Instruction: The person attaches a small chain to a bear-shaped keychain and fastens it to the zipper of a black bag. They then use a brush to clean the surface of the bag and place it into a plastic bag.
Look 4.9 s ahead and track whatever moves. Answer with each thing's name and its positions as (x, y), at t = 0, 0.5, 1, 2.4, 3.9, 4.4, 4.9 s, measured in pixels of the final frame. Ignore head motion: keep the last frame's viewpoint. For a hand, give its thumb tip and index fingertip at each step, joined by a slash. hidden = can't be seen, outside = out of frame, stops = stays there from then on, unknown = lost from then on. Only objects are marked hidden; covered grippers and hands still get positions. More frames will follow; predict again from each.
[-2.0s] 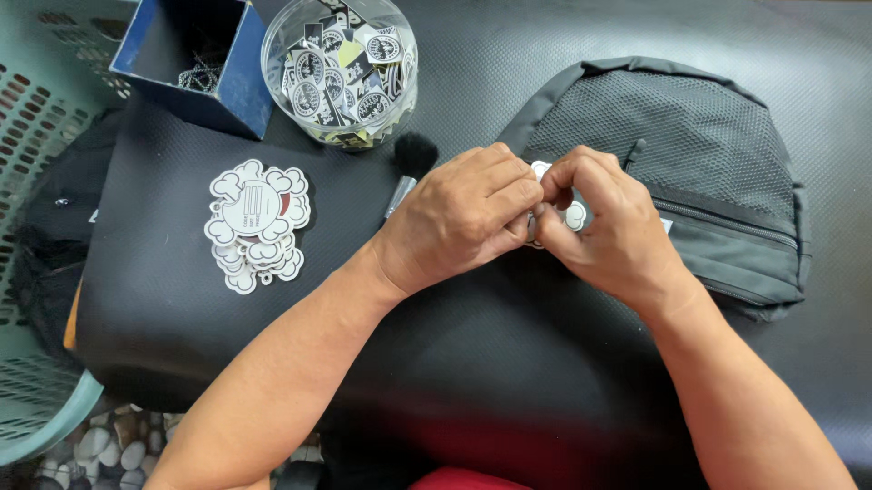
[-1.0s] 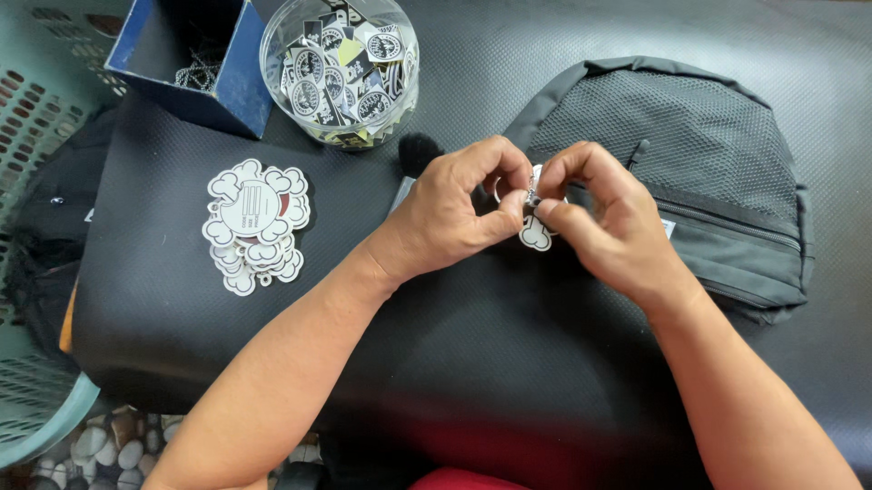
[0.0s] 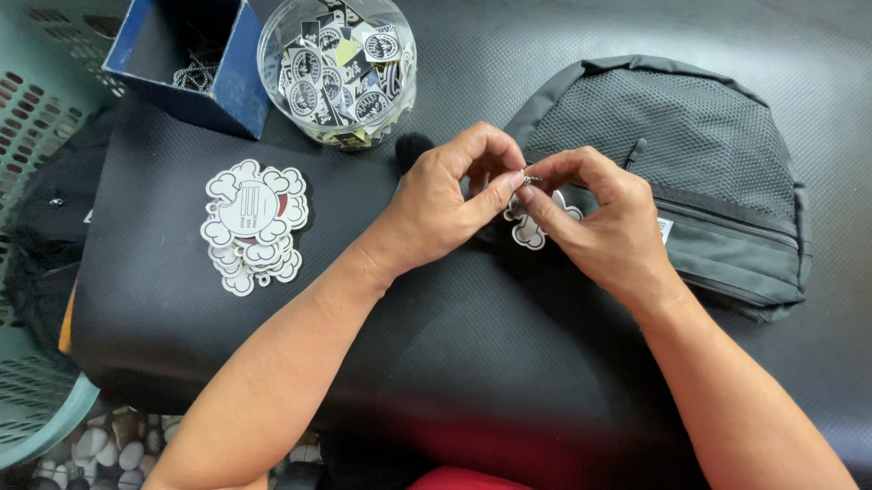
black mesh-pocket bag: (668, 177) (668, 177) (668, 177) (668, 177) (668, 177) (668, 177) (646, 178)
skull-and-crossbones keychain tag with chain: (538, 212) (538, 210) (536, 209) (539, 206) (548, 166) stops
black makeup brush: (411, 151) (411, 151) (411, 151) (411, 151) (443, 220) (843, 74) (703, 116)
left hand: (517, 179)/(520, 166) (518, 176)/(524, 165) (513, 171)/(519, 168) (502, 167)/(499, 150) (472, 184)/(451, 141) (523, 142)/(508, 134) (551, 107)/(535, 96)
right hand: (522, 189)/(531, 172) (518, 187)/(523, 168) (530, 181)/(530, 173) (516, 262)/(548, 159) (477, 255)/(451, 229) (817, 51)/(826, 63) (700, 115)/(689, 95)

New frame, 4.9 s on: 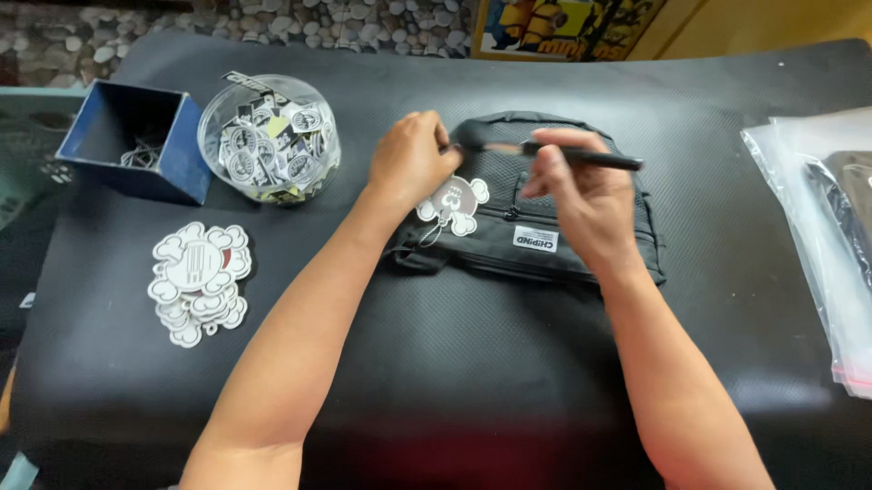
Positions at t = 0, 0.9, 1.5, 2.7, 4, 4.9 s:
skull-and-crossbones keychain tag with chain: (452, 203) (452, 203) (452, 203) (468, 214) (486, 268) (486, 268)
black makeup brush: (548, 150) (677, 114) (660, 148) (598, 143) (676, 176) (565, 143)
left hand: (455, 154)/(441, 147) (447, 139)/(438, 150) (448, 144)/(434, 154) (482, 261)/(460, 191) (428, 208)/(402, 194) (425, 204)/(405, 196)
right hand: (546, 149)/(537, 136) (669, 108)/(664, 110) (637, 123)/(633, 134) (591, 143)/(591, 131) (680, 150)/(668, 166) (558, 145)/(554, 133)

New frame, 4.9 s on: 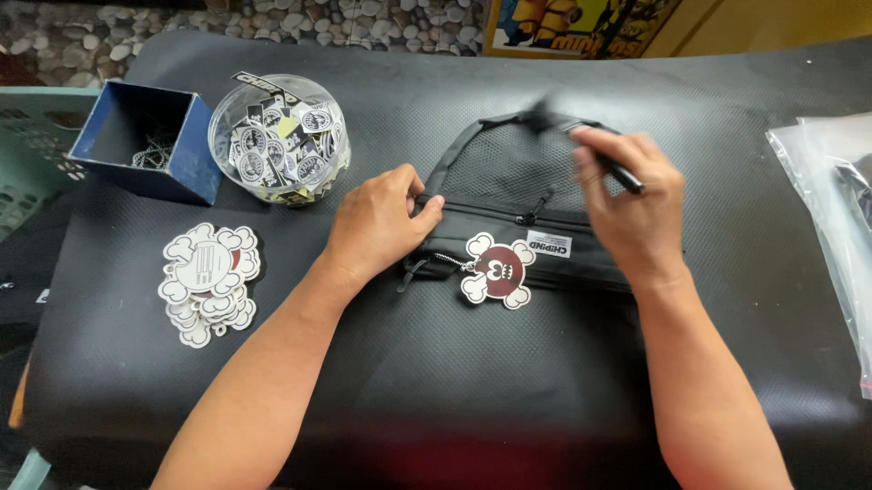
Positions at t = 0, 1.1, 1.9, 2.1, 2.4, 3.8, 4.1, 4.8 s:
black makeup brush: (583, 143) (660, 125) (746, 174) (716, 153) (734, 150) (735, 231) (634, 260) (583, 274)
left hand: (437, 205)/(417, 197) (439, 202)/(413, 194) (440, 201)/(410, 198) (441, 201)/(411, 198) (441, 205)/(414, 195) (428, 238)/(415, 202) (452, 273)/(436, 231) (447, 249)/(438, 230)
right hand: (576, 145)/(572, 132) (657, 118)/(657, 115) (798, 129)/(757, 159) (743, 115)/(708, 141) (774, 111)/(745, 148) (773, 172)/(741, 216) (615, 267)/(612, 246) (509, 281)/(504, 245)

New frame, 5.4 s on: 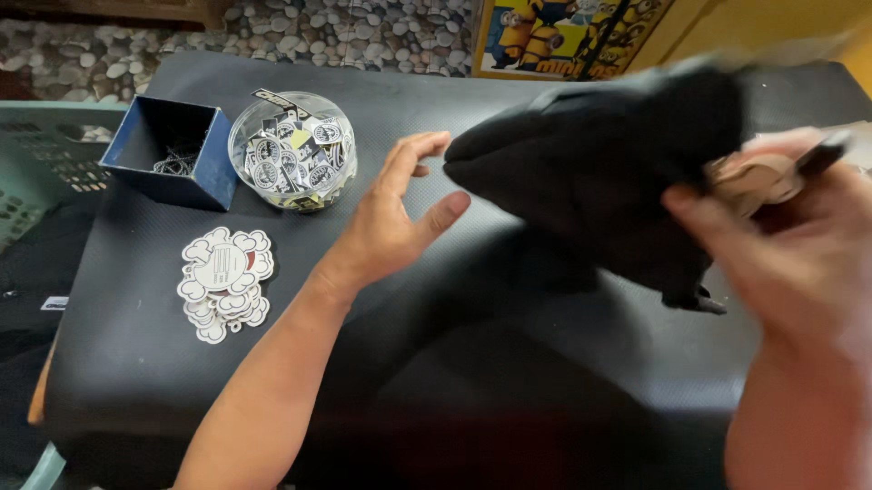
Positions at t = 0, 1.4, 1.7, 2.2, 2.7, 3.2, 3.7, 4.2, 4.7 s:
black mesh-pocket bag: (613, 170) (511, 238) (508, 239) (506, 238) (508, 238) (506, 238) (509, 240) (510, 243) (507, 234)
skull-and-crossbones keychain tag with chain: (753, 177) (584, 167) stops
black makeup brush: (813, 161) (585, 145) (553, 160) (535, 249) (632, 191) (590, 160) (554, 163) (526, 187) (603, 250)
left hand: (462, 200)/(448, 141) (439, 183)/(425, 153) (427, 174)/(424, 159) (435, 187)/(425, 162) (437, 200)/(429, 163) stops
right hand: (676, 193)/(733, 173) (591, 141)/(587, 135) (564, 160)/(546, 154) (543, 211)/(530, 245) (648, 149)/(620, 189) (583, 165)/(578, 158) (550, 156)/(537, 149) (538, 190)/(517, 180) (584, 212)/(590, 255)

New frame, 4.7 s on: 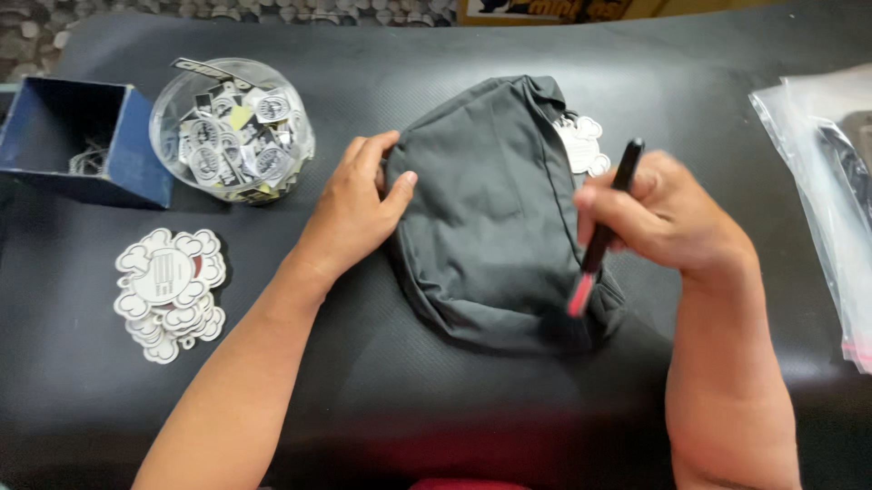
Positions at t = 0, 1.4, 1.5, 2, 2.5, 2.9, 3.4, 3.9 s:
black makeup brush: (601, 238) (517, 238) (555, 198) (578, 113) (641, 219) (601, 248) (677, 179) (587, 178)
left hand: (409, 178)/(397, 139) (396, 159)/(389, 136) (399, 162)/(388, 137) (409, 179)/(397, 142) stops
right hand: (577, 194)/(585, 244) (527, 205)/(509, 239) (578, 154)/(555, 194) (584, 113)/(575, 107) (627, 147)/(632, 205) (568, 199)/(587, 240) (675, 96)/(663, 130) (560, 210)/(588, 211)

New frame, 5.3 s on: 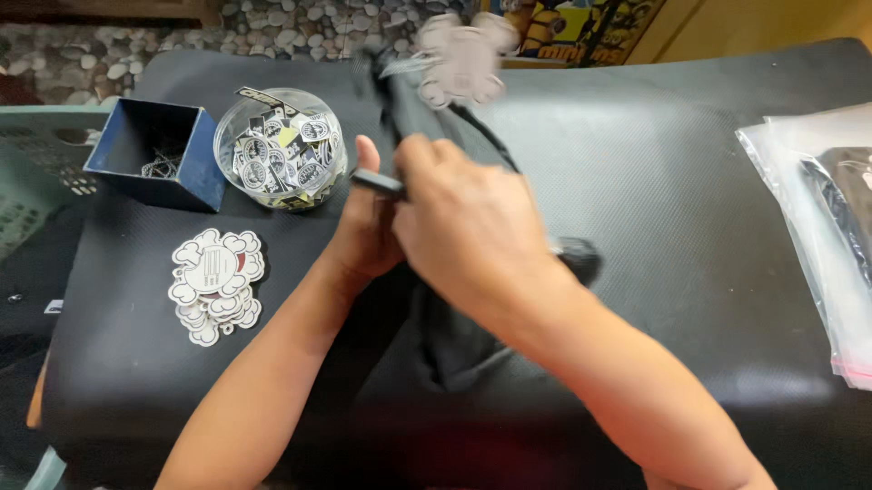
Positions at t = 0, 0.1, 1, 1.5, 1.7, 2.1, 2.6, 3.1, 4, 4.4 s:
black mesh-pocket bag: (456, 238) (464, 224) (474, 233) stops
skull-and-crossbones keychain tag with chain: (465, 60) (414, 63) (389, 106) stops
black makeup brush: (477, 218) (454, 238) (541, 142) (491, 279) (609, 174) (593, 248) (532, 162) (517, 167) (550, 245) (537, 231)
left hand: (361, 144)/(446, 167) (360, 135)/(411, 202) (418, 180)/(407, 192) (386, 144)/(422, 189) (403, 152)/(386, 192) (408, 158)/(385, 193) (400, 171)/(384, 195) (432, 199)/(425, 169) (411, 191)/(397, 179) (416, 189)/(398, 187)
right hand: (417, 205)/(425, 184) (382, 227)/(394, 211) (545, 130)/(547, 135) (492, 272)/(485, 284) (617, 152)/(606, 177) (594, 218)/(607, 260) (526, 167)/(525, 151) (521, 172)/(511, 163) (555, 216)/(544, 243) (537, 234)/(532, 244)

